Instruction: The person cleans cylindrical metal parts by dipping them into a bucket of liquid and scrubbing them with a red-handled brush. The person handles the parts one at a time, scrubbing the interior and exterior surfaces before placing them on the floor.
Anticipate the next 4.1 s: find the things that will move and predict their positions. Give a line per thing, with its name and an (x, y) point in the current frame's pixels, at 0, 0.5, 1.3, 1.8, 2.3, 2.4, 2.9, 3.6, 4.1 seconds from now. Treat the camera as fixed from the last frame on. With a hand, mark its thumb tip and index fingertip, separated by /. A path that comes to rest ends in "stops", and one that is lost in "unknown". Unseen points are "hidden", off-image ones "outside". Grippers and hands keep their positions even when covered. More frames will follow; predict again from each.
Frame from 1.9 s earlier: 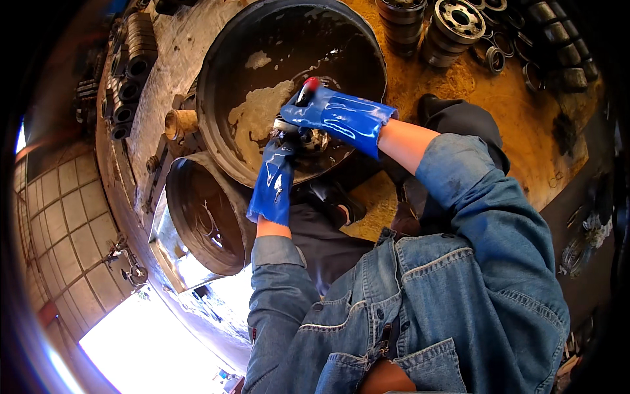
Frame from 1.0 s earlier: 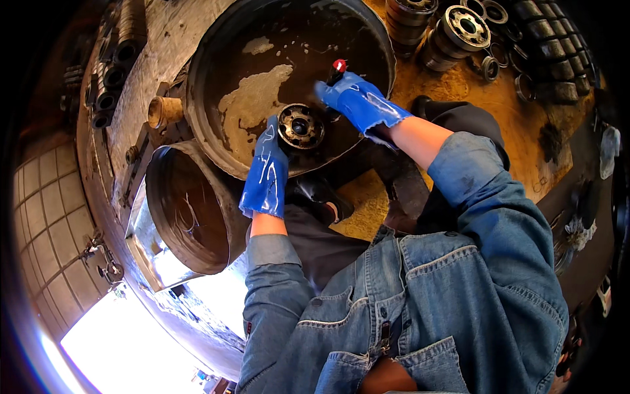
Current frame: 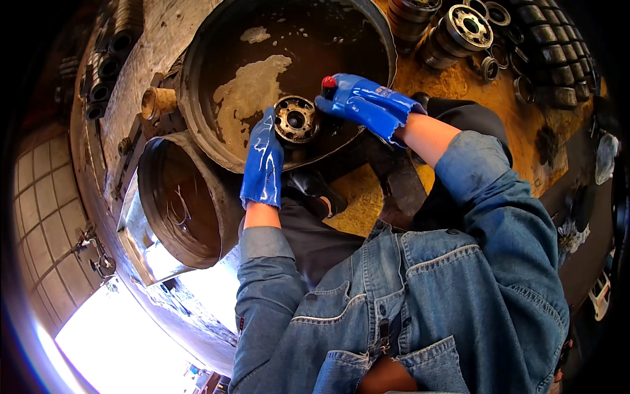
red-tipped paintbrush: (328, 96) (331, 88) (320, 94) (323, 93) (299, 116) (321, 96) (312, 125) (307, 98) (332, 83)
left hand: (281, 112)/(284, 108) (275, 115)/(274, 113) (280, 104)/(287, 111) (271, 109)/(280, 110) (275, 104)/(282, 105) (273, 107)/(281, 106) (272, 109)/(278, 107) (267, 109)/(272, 104) (251, 111)/(276, 102)
right hand: (314, 102)/(324, 101) (322, 95)/(329, 93) (316, 99)/(317, 102) (314, 84)/(310, 87) (298, 114)/(303, 109) (321, 100)/(322, 97) (307, 123)/(303, 110) (296, 102)/(300, 110) (319, 80)/(332, 89)

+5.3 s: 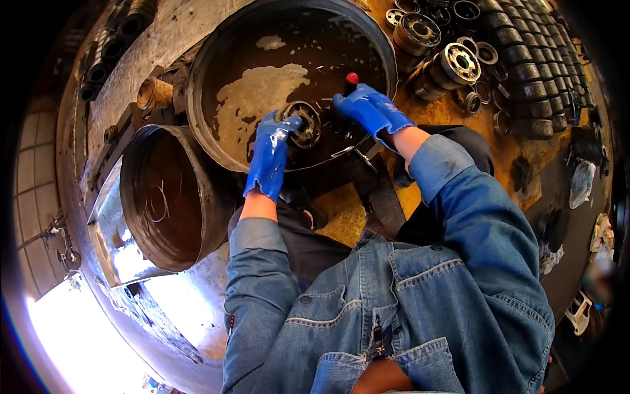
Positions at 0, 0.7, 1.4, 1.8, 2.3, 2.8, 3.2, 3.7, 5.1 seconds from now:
red-tipped paintbrush: (346, 96) (331, 85) (340, 81) (319, 89) (338, 89) (323, 76) (312, 102) hidden hidden
cylindrical metal part with holes: (300, 124) (300, 122) (306, 122) (274, 140) (300, 125) (272, 108) (260, 112) (277, 102) (301, 64)
left hand: (295, 114)/(299, 110) (304, 136)/(289, 105) (303, 121)/(300, 106) (288, 149)/(281, 130) (303, 136)/(294, 120) (264, 108)/(268, 102) (255, 105)/(259, 101) (265, 108)/(269, 100) (277, 118)/(278, 117)
right hand: (337, 95)/(348, 100) (325, 81)/(331, 94) (333, 82)/(339, 87) (326, 92)/(315, 95) (329, 90)/(338, 94) (306, 75)/(312, 82) (314, 97)/(320, 102) (324, 148)/(335, 138) (325, 96)/(306, 76)

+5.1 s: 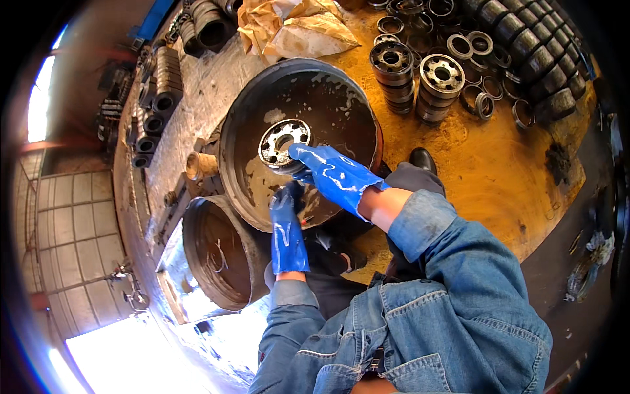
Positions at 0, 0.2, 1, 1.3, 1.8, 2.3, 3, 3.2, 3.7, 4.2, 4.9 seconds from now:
cylindrical metal part with holes: (285, 146) (298, 135) (310, 133) (313, 131) (311, 132) (452, 85) (463, 125) (460, 115) (453, 124) stops
left hand: (294, 183)/(297, 181) (311, 192)/(311, 192) (320, 197)/(314, 199) (320, 195)/(314, 198) (320, 194)/(316, 197) (318, 194)/(312, 195) (321, 205)/(309, 201) (320, 207)/(308, 202) (323, 204)/(312, 201) (320, 188)/(317, 183) (282, 191)/(282, 187)
right hand: (309, 168)/(290, 155) (318, 162)/(301, 146) (323, 158)/(308, 145) (323, 155)/(309, 145) (320, 155)/(309, 143) (438, 107)/(418, 99) (466, 144)/(461, 144) (463, 133)/(456, 134) (459, 147)/(462, 145) (388, 81)/(381, 85) (321, 209)/(319, 204)

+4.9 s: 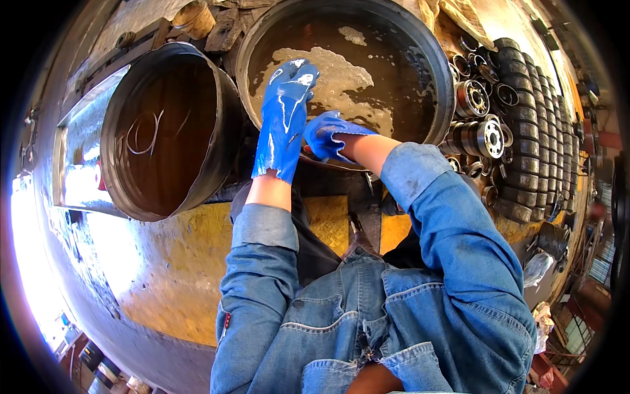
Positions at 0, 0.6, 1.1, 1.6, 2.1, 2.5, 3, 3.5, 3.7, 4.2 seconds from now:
red-tipped paintbrush: (311, 149) (376, 113) (379, 123) (383, 151) (377, 151) (378, 151) (372, 160) (374, 159) (373, 160) (365, 166)
left hand: (299, 103)/(292, 98) (360, 131)/(360, 106) (372, 126)/(366, 115) (389, 88)/(390, 67) (362, 114)/(358, 115) (371, 102)/(370, 98) (357, 56)/(358, 55) (337, 46)/(341, 36) (326, 51)/(329, 43) (327, 47)/(326, 43)
right hand: (323, 150)/(320, 143) (372, 104)/(378, 104) (372, 127)/(377, 128) (387, 166)/(381, 159) (384, 168)/(376, 157) (384, 167)/(376, 159) (380, 170)/(374, 167) (383, 171)/(378, 167) (383, 171)/(378, 167) (376, 174)/(373, 170)

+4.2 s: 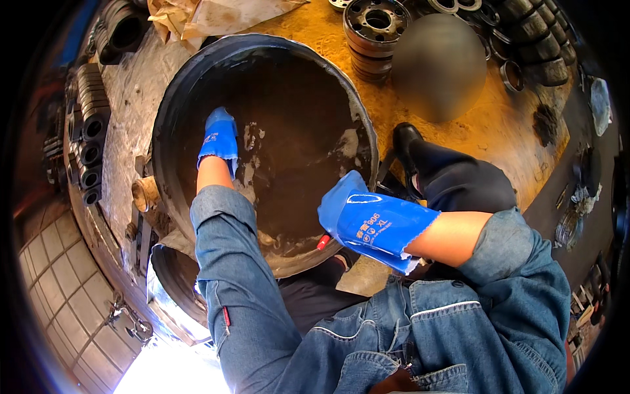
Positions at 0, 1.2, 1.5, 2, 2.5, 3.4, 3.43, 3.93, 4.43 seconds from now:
red-tipped paintbrush: (336, 228) (305, 167) (281, 186) (300, 179) (299, 219) (291, 221) (290, 218) (312, 184) (296, 215)
cylindrical metal part with holes: hidden (274, 204) (282, 219) (281, 219) (279, 233) (291, 231) (291, 231) (289, 233) (290, 225)
left hand: (228, 120)/(225, 116) (273, 203)/(262, 187) (277, 219)/(271, 202) (266, 221)/(268, 206) (259, 235)/(267, 220) (273, 220)/(280, 217) (273, 220)/(280, 218) (274, 227)/(277, 221) (273, 217)/(275, 211)
right hand: (351, 225)/(347, 222) (302, 179)/(311, 165) (274, 192)/(280, 191) (281, 185)/(298, 190) (290, 229)/(302, 226) (289, 230)/(286, 216) (287, 230)/(289, 217) (307, 193)/(322, 191) (290, 231)/(297, 233)

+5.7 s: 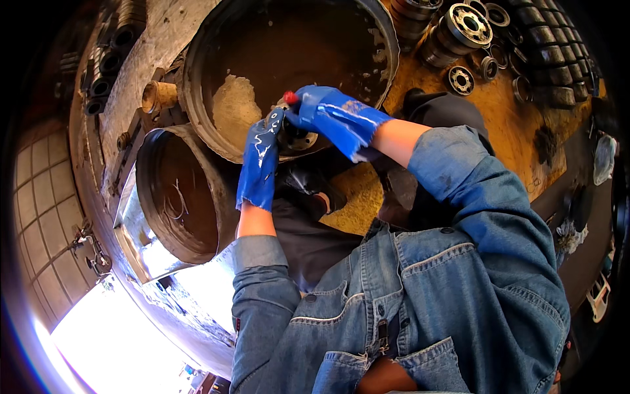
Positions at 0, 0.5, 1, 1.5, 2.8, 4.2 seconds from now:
red-tipped paintbrush: (292, 116) (330, 89) (320, 95) (314, 80) (329, 80) (330, 57)
cylindrical metal part with holes: (295, 132) (292, 131) (294, 130) (295, 130) (299, 124) (304, 106)
left hand: (277, 114)/(285, 117) (278, 115)/(285, 121) (289, 117)/(287, 116) (308, 132)/(294, 109) (301, 144)/(286, 119) (312, 123)/(296, 96)
right hand: (291, 121)/(295, 115) (325, 99)/(332, 100) (316, 97)/(326, 94) (304, 77)/(317, 80) (322, 75)/(336, 89) (326, 52)/(332, 59)

